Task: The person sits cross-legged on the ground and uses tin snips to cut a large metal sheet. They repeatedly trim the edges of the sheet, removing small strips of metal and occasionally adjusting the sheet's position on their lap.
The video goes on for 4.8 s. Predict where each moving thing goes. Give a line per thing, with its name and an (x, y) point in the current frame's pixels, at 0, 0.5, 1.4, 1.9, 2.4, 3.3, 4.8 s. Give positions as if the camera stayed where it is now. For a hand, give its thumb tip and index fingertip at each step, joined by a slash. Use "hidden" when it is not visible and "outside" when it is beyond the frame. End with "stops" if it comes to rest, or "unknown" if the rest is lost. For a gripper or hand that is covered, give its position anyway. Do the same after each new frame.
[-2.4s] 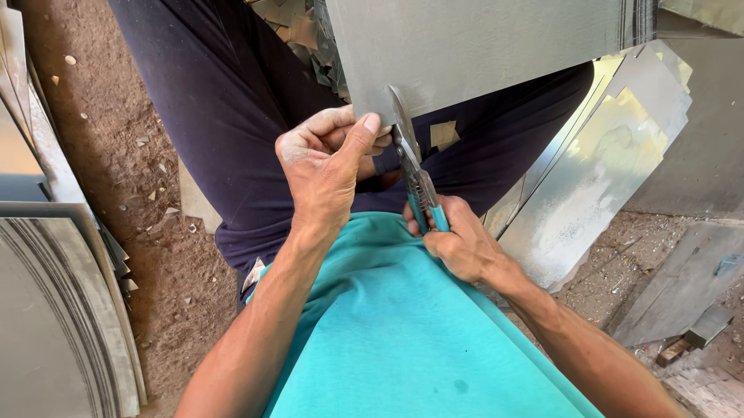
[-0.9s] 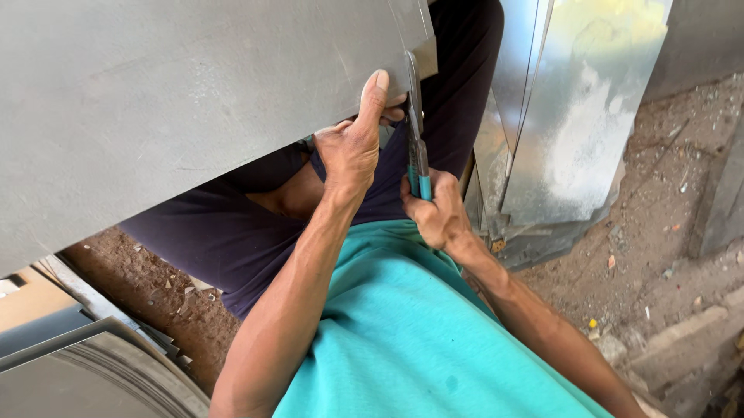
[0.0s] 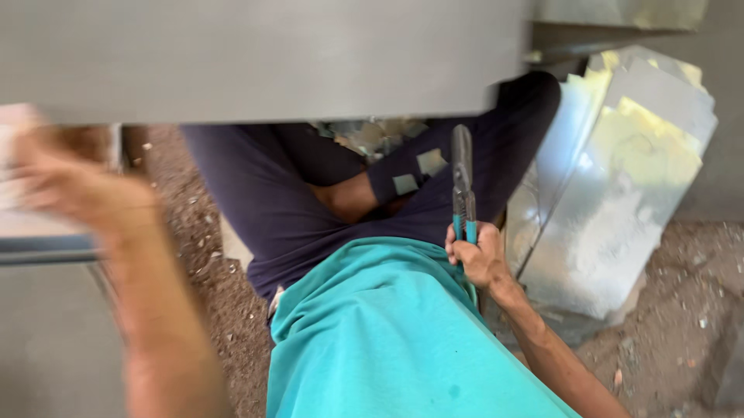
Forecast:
tin snips with teal handles: (463, 192) (376, 203) (389, 199) (471, 186) (472, 179) (460, 209) (472, 207)
grey metal sheet with dark stripes: (267, 56) (427, 80) (380, 102) (341, 94) (337, 93) (358, 92) (370, 78)
left hand: (18, 112)/(41, 107) (317, 160)/(314, 151) (286, 91)/(302, 131) (451, 133)/(451, 135) (450, 136)/(448, 137) (230, 127)/(242, 134) (410, 119)/(410, 143)
right hand: (455, 243)/(447, 241) (395, 262)/(376, 241) (421, 253)/(412, 248) (463, 251)/(449, 222) (462, 237)/(456, 234) (463, 264)/(459, 265) (471, 260)/(455, 236)

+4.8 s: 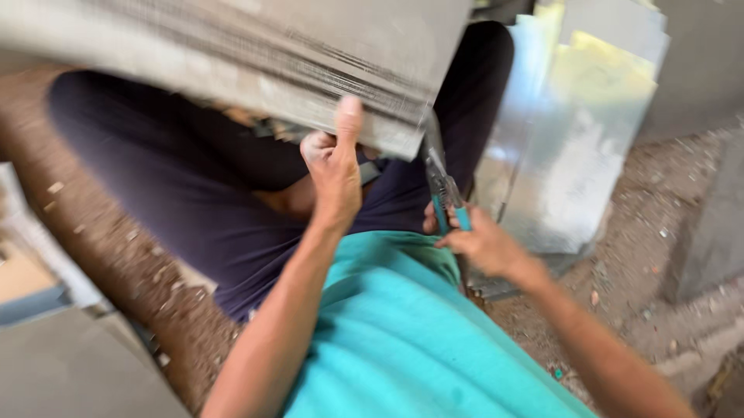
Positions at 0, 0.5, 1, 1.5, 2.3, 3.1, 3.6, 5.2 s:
tin snips with teal handles: (439, 180) (430, 144) (432, 140) (456, 170) (373, 163) (316, 113) (307, 113) (307, 113)
grey metal sheet with dark stripes: (291, 52) (234, 56) (221, 44) outside outside hidden hidden hidden
stack of grey metal sheets: (76, 372) (76, 372) (76, 372) (76, 372) (76, 372) (76, 372) outside outside
left hand: (351, 97)/(357, 124) (415, 83)/(411, 75) (421, 83)/(411, 80) (442, 93)/(419, 79) outside (77, 326)/(102, 301) outside/(76, 378) (438, 110)/(421, 106)
right hand: (447, 237)/(426, 213) (425, 209)/(408, 176) (427, 193)/(421, 191) (435, 216)/(430, 208) (382, 212)/(376, 205) (326, 139)/(314, 109) (231, 226)/(209, 209) outside

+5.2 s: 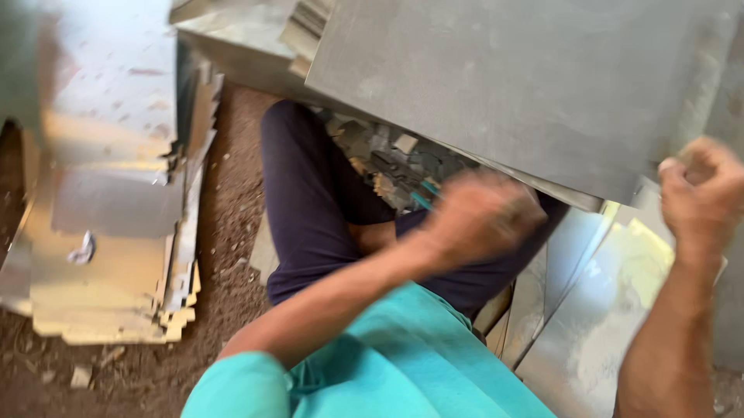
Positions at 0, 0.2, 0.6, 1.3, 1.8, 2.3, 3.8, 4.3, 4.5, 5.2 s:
tin snips with teal handles: (413, 182) (413, 182) (413, 182) (414, 184) (451, 192) (483, 287) (454, 243) (504, 286) (501, 271) (496, 266)
stack of grey metal sheets: (511, 87) (533, 72) (512, 115) (444, 85) (398, 64) hidden hidden hidden hidden hidden
plain grey metal sheet: hidden hidden hidden hidden (460, 117) (471, 149) (514, 160) (390, 163) (398, 166) (399, 157)
left hand: (534, 217)/(521, 211) (466, 102)/(442, 82) (454, 111)/(437, 95) unknown
right hand: (663, 161)/(679, 140) (566, 157)/(571, 141) (565, 128)/(565, 127) (444, 231)/(467, 203) (475, 230)/(485, 232) (472, 328)/(470, 321) (458, 292)/(455, 291) (489, 337)/(479, 303) (488, 322)/(478, 291) (505, 314)/(503, 308)

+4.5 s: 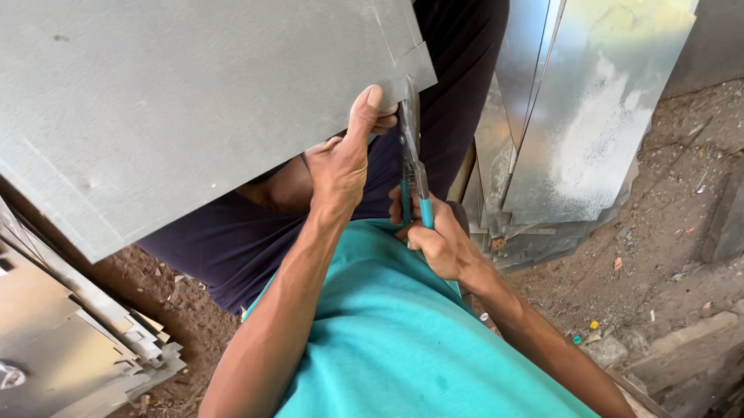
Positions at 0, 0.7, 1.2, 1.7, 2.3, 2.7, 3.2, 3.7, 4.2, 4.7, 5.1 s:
tin snips with teal handles: (413, 160) (407, 152) (407, 175) (311, 211) (270, 205) (344, 207) (403, 143) (401, 130) (444, 175) (368, 192) (285, 227)
plain grey metal sheet: (203, 99) (177, 98) (160, 105) (299, 58) (276, 64) (215, 89) (177, 84) (174, 79) (134, 84) (283, 42) (307, 71)
left hand: (377, 101)/(382, 96) (346, 77)/(345, 82) (154, 167)/(173, 158) (220, 164)/(225, 159) (207, 170)/(215, 170) (181, 103)/(222, 137) (374, 69)/(371, 62) (365, 70)/(364, 64) (338, 128)/(328, 116) (135, 143)/(139, 147) (185, 193)/(190, 177)
right hand: (416, 236)/(395, 200) (434, 208)/(430, 199) (429, 229)/(428, 222) (369, 266)/(349, 239) (338, 254)/(338, 250) (394, 248)/(370, 228) (394, 217)/(377, 176) (392, 196)/(396, 196) (433, 223)/(431, 216) (394, 239)/(387, 237) (345, 280)/(318, 253)

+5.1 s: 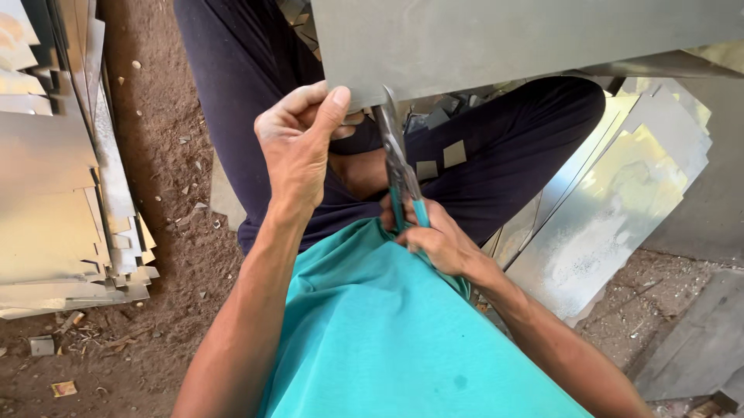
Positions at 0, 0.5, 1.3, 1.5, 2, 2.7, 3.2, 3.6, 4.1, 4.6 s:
tin snips with teal handles: (400, 163) (395, 152) (487, 182) (500, 164) (508, 150) (479, 176) (420, 169) (415, 150) (426, 152) (485, 173)
plain grey metal sheet: (500, 41) (496, 38) (382, 16) (417, 28) (414, 22) (374, 16) (490, 45) (488, 43) (515, 59) (366, 11)
left hand: (337, 95)/(339, 86) (352, 99)/(352, 96) (474, 89)/(467, 92) (513, 99)/(503, 98) (514, 94)/(499, 89) (374, 47)/(355, 37) (370, 89)/(373, 85) (370, 95)/(376, 89) (385, 3)/(367, 51) (477, 91)/(476, 96)
right hand: (407, 238)/(382, 210) (402, 221)/(393, 213) (465, 245)/(450, 210) (476, 226)/(464, 194) (483, 208)/(473, 207) (473, 221)/(473, 216) (430, 244)/(409, 220) (423, 228)/(402, 202) (433, 218)/(426, 217) (462, 232)/(447, 203)

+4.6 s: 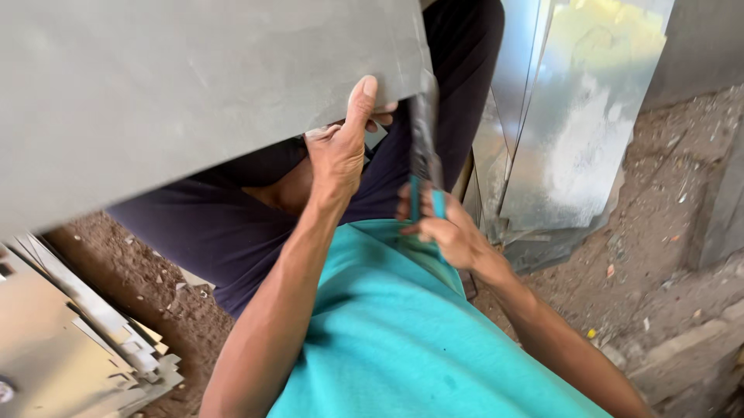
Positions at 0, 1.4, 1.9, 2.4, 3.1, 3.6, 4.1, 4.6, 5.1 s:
tin snips with teal handles: (424, 157) (433, 175) (400, 186) (417, 176) (381, 171) (330, 180) (330, 173) (389, 178) (442, 140)
plain grey metal sheet: (192, 87) (114, 28) outside hidden hidden hidden hidden hidden hidden
grey metal sheet with dark stripes: hidden hidden outside outside outside outside outside (252, 30) (241, 67)
left hand: (365, 91)/(372, 91) (385, 98)/(373, 97) (226, 129)/(206, 115) unknown
right hand: (423, 228)/(401, 201) (438, 225)/(433, 222) (423, 232)/(419, 223) (426, 218)/(423, 211) (394, 225)/(388, 224) (365, 249)/(340, 222) (366, 237)/(359, 228) (419, 232)/(391, 215) (439, 214)/(421, 184)

